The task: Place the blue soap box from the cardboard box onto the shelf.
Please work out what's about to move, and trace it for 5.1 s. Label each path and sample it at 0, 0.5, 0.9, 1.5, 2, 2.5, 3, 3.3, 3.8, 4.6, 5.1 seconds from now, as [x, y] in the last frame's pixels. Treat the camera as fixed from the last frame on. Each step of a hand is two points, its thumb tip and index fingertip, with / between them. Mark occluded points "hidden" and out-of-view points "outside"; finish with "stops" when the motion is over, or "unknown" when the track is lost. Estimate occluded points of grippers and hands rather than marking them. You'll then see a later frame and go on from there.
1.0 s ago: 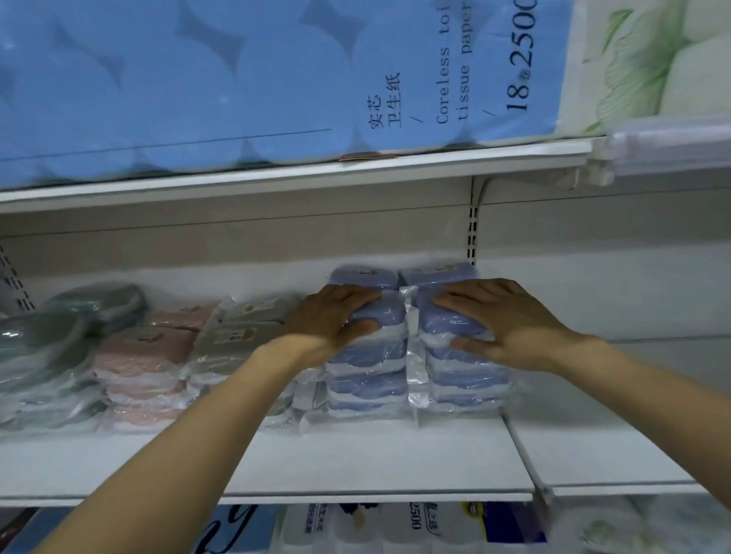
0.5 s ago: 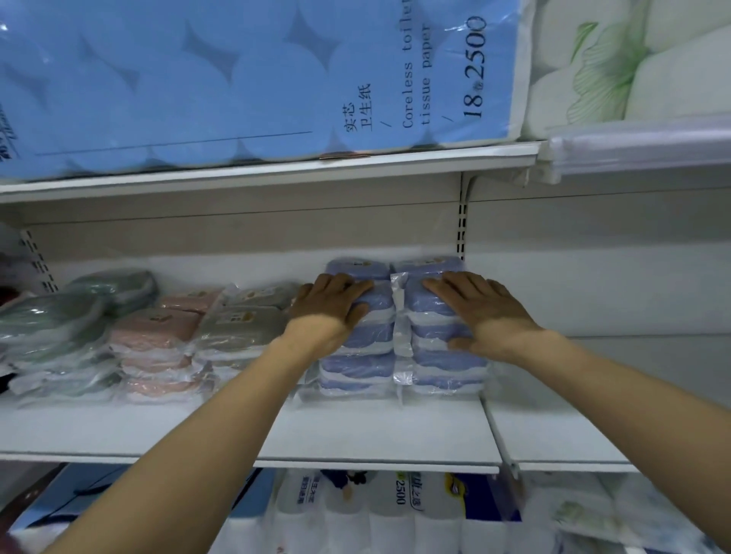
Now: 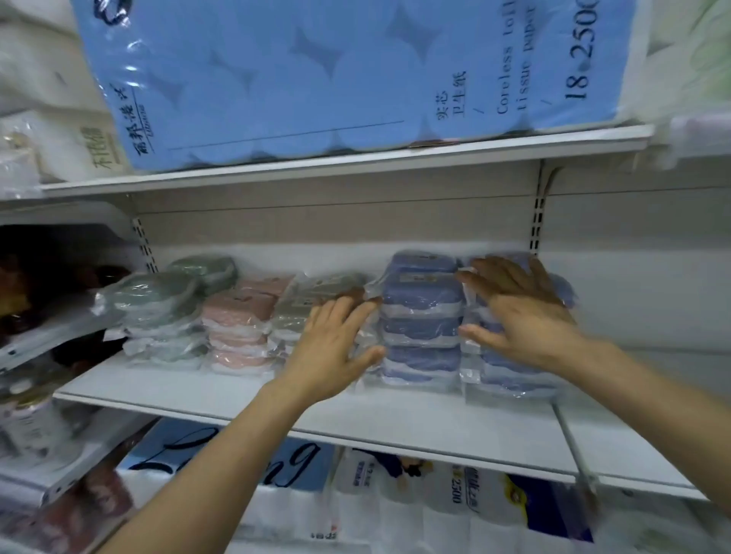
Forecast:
stack of wrapped gray soap boxes: [295, 320] [295, 320] [306, 326] [326, 330] [328, 340] stops
stack of wrapped pink soap boxes: [240, 326] [240, 326] [240, 326] [240, 326] [240, 326] [240, 326] [251, 326] [245, 325] [260, 330] [270, 325] [245, 324]
left hand: [385, 349]/[376, 305] [286, 317]/[308, 271] [285, 341]/[323, 298] [315, 342]/[339, 282] [331, 334]/[344, 288] [234, 278]/[238, 265] [262, 292]/[261, 284] [258, 286]/[258, 274] [273, 283]/[275, 275] [257, 373]/[282, 302] [148, 231]/[160, 224]
right hand: [457, 325]/[459, 267] [328, 300]/[343, 273] [360, 335]/[372, 269] [364, 331]/[375, 263] [364, 319]/[386, 274] [279, 302]/[290, 266] [291, 340]/[315, 282] [293, 341]/[317, 284] [294, 340]/[320, 285] [301, 347]/[315, 283] [212, 284]/[245, 254]

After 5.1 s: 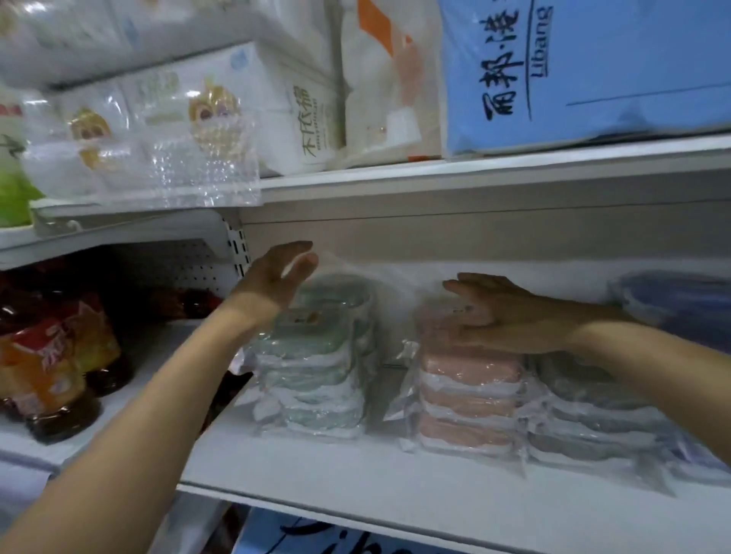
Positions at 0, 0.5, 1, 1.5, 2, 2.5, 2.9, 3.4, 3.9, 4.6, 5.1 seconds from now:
stack of wrapped green soap boxes: [311, 366] [307, 360] [350, 367] [358, 370] stops
left hand: [318, 251]/[313, 239] [303, 283]/[313, 313] [333, 301]/[351, 321] [359, 331]/[370, 302] [365, 343]/[379, 307] [367, 343]/[382, 302] [368, 388]/[385, 306] [382, 396]/[383, 293] [638, 454]/[641, 354] outside/[671, 327] outside
right hand: [445, 333]/[442, 281] [299, 334]/[312, 300] [339, 331]/[354, 300] [366, 330]/[375, 296] [392, 278]/[395, 280] [385, 292]/[386, 285] [467, 421]/[438, 332] [458, 420]/[461, 336] outside outside outside

